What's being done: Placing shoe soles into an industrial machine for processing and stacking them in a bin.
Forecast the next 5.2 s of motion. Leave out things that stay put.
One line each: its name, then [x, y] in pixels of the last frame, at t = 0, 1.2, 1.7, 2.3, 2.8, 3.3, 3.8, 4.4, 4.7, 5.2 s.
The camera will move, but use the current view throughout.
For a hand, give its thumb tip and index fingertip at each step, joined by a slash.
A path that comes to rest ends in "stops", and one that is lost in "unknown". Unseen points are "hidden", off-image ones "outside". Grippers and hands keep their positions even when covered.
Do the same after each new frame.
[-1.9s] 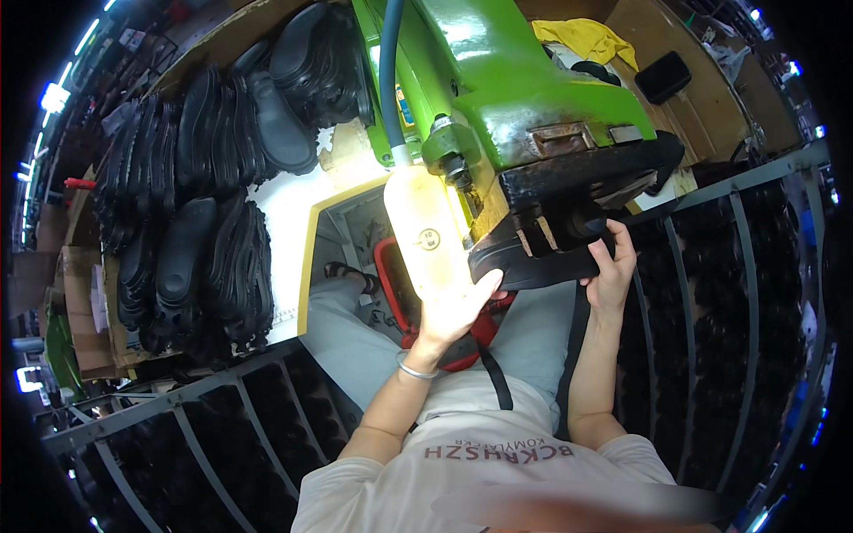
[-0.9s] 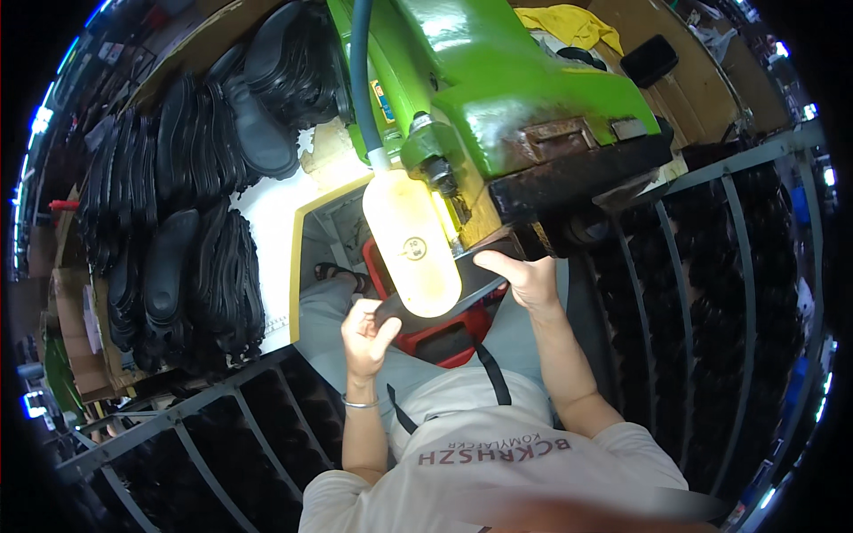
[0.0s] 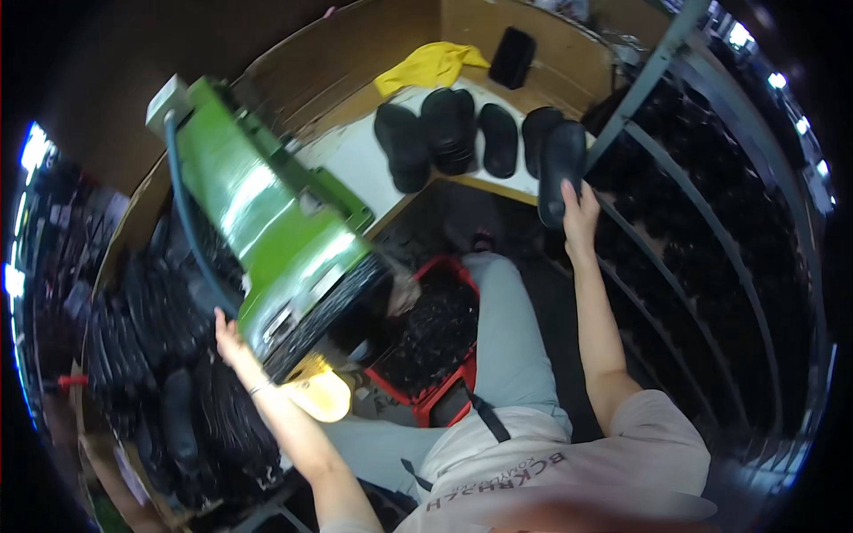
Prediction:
black shoe sole: [561, 171] hidden hidden hidden hidden hidden hidden hidden hidden [543, 155]
black shoe sole: hidden [427, 371] [436, 366] [410, 352] [405, 385] [426, 363] [410, 365] [413, 352] [409, 357] [424, 374]
left hand: [235, 300]/[251, 305] [449, 370]/[439, 353] [439, 344]/[431, 343] [390, 364]/[374, 348] [435, 380]/[425, 369] [433, 347]/[418, 336] [380, 389]/[365, 379] [439, 352]/[423, 347] [405, 355]/[394, 351] [460, 385]/[452, 374]
right hand: [576, 184]/[573, 180] [472, 383]/[467, 367] [511, 366]/[503, 339] [474, 290]/[473, 256] [426, 329]/[423, 295] [520, 339]/[520, 326] [441, 323]/[430, 284] [503, 263]/[506, 250] [494, 271]/[499, 261] [414, 336]/[437, 309]

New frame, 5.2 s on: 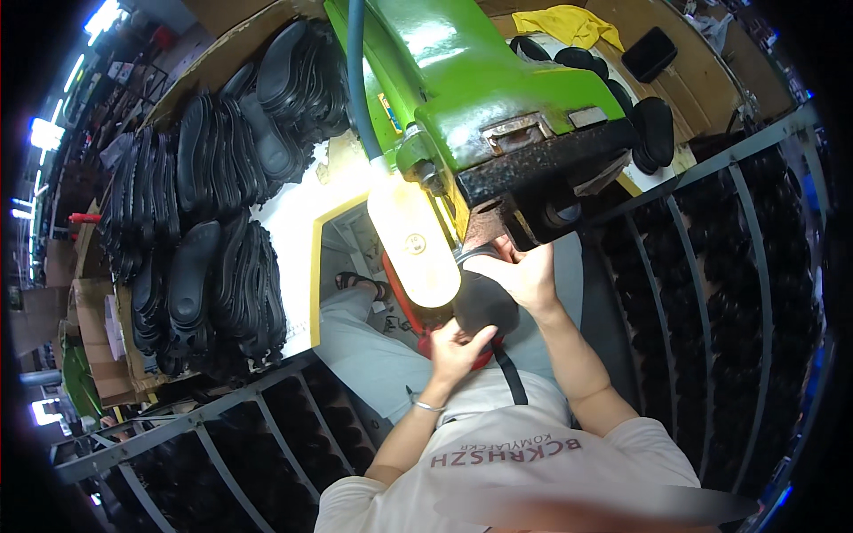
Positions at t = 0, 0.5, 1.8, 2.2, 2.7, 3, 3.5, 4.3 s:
black shoe sole: [482, 301] [653, 143] hidden hidden hidden hidden hidden hidden
black shoe sole: [280, 63] hidden [514, 293] [534, 284] [488, 278] [478, 309] [537, 289] [459, 320]
left hand: [488, 330]/[483, 316] [308, 137]/[281, 136] [512, 277]/[503, 281] [483, 277]/[474, 263] [418, 310]/[409, 296] [467, 298]/[461, 277] [482, 281]/[473, 263] [438, 332]/[419, 334]
right hand: [470, 261]/[502, 240] [658, 201]/[657, 194] [497, 347]/[495, 320] [575, 298]/[576, 270] [526, 258]/[524, 224] [475, 261]/[487, 221] [585, 297]/[587, 279] [471, 268]/[476, 227]

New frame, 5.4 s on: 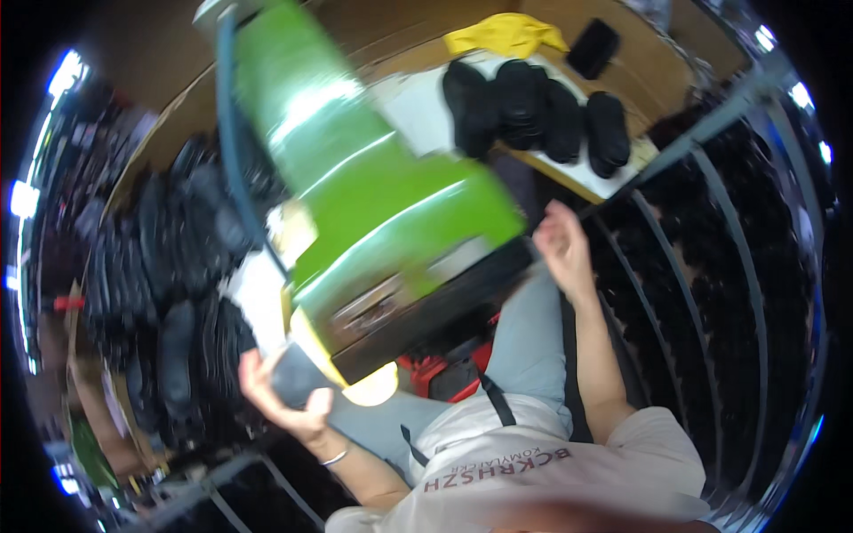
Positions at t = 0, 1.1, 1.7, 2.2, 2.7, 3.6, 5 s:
black shoe sole: [296, 377] [494, 307] [502, 291] [442, 337] [465, 314] [472, 308] [497, 333]
left hand: [328, 380]/[269, 353] [446, 324]/[435, 313] [465, 326]/[448, 316] [379, 357]/[366, 340] [442, 351]/[422, 330] [412, 327]/[393, 319] [444, 316]/[437, 311]
right hand: [538, 242]/[557, 210] [544, 262]/[548, 231] [550, 232]/[554, 194] [480, 294]/[485, 254] [488, 281]/[498, 260] [503, 264]/[509, 233] [507, 378]/[498, 353]

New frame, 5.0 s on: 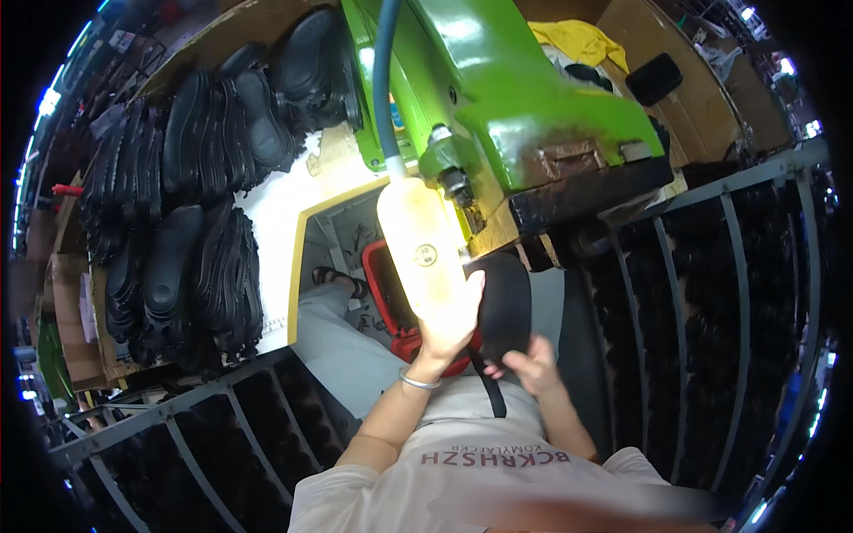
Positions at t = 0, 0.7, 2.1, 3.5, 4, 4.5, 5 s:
black shoe sole: [504, 309] [445, 301] [622, 117] stops
black shoe sole: [305, 51] [305, 51] [326, 335] [495, 286] [467, 320] [522, 296] [426, 306]
left hand: [462, 276]/[456, 269] [400, 329]/[386, 309] [354, 339]/[315, 299] [434, 296]/[420, 274] [459, 306]/[455, 278] [462, 287]/[455, 274] [377, 309]/[364, 296]
right hand: [508, 355]/[502, 329] [476, 276]/[481, 247] [511, 267]/[511, 231] [546, 264]/[547, 238] [470, 274]/[480, 241] [579, 290]/[581, 271] [493, 265]/[494, 231]

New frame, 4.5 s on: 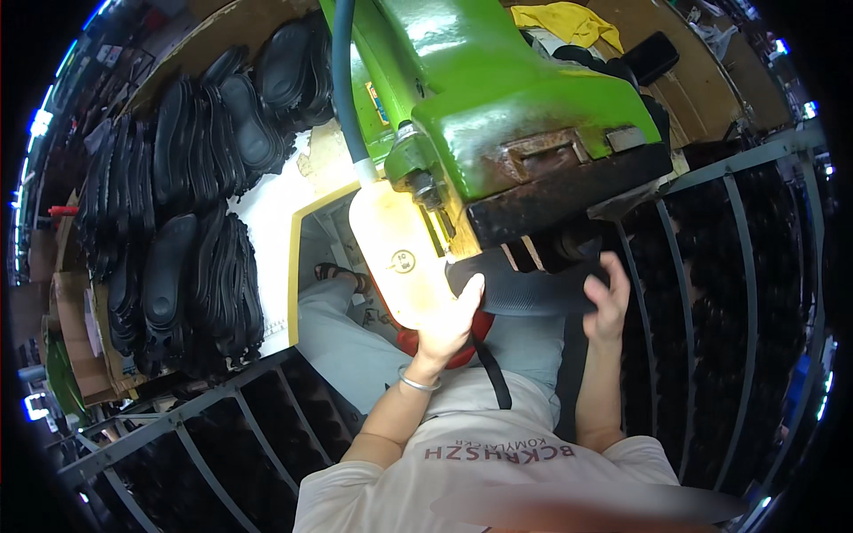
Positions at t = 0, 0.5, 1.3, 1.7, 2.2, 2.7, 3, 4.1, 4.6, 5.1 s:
black shoe sole: [526, 289] [421, 305] [516, 305] [481, 313] [709, 144] [689, 133] [678, 122] [667, 136] stops
black shoe sole: [172, 136] [172, 136] [172, 136] [172, 136] hidden hidden hidden [165, 134] [200, 188] [497, 303]
left hand: [465, 281]/[457, 268] [379, 306]/[365, 293] [492, 314]/[479, 296] [463, 313]/[447, 301] [567, 212]/[566, 197] [622, 132]/[624, 110] [623, 132]/[612, 109] [198, 158]/[175, 163] [239, 236]/[221, 250] [495, 294]/[487, 265]
right hand: [585, 282]/[587, 262] [495, 259]/[496, 224] [520, 264]/[532, 249] [469, 273]/[487, 254] [690, 181]/[708, 171] [652, 138]/[675, 126] [639, 144]/[657, 127] [526, 236]/[541, 210] [466, 290]/[463, 265] [505, 337]/[506, 305]

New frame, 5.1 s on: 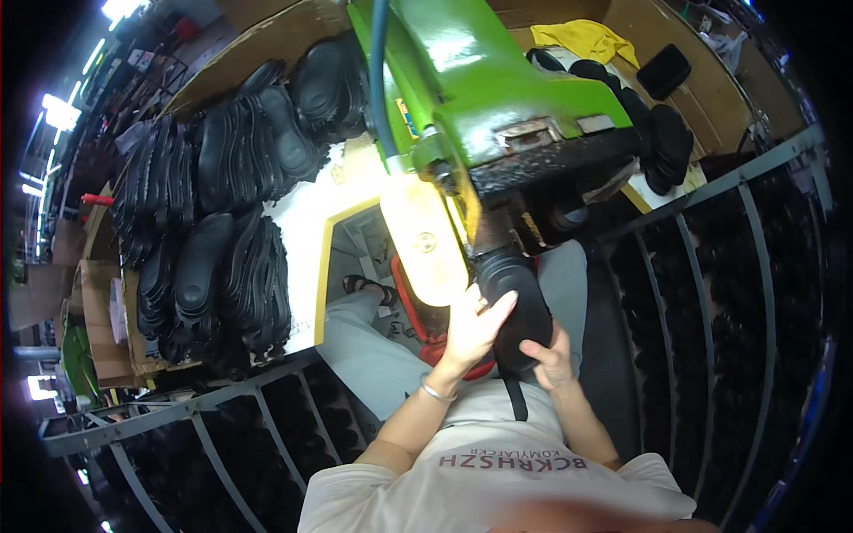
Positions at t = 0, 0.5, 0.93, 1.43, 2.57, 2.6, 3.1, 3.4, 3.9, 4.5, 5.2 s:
black shoe sole: [514, 306] [534, 299] [505, 281] [489, 311] [483, 296] [481, 299] [490, 310] [499, 314] [536, 307] [466, 290] [509, 310]
left hand: [512, 297]/[505, 270] [499, 283]/[490, 276] [441, 300]/[431, 282] [490, 287]/[484, 265] [449, 301]/[423, 300] [447, 308]/[420, 306] [490, 283]/[483, 264] [480, 284]/[470, 274] [486, 289]/[481, 281] [421, 298]/[413, 277] [494, 281]/[486, 268]
right hand: [523, 343]/[525, 313] [558, 329]/[566, 296] [552, 265]/[557, 231] [500, 264]/[512, 230] [536, 263]/[545, 232] [528, 268]/[536, 236] [507, 265]/[514, 247] [512, 278]/[523, 272] [572, 343]/[576, 321] [540, 245]/[543, 218] [514, 343]/[515, 321]

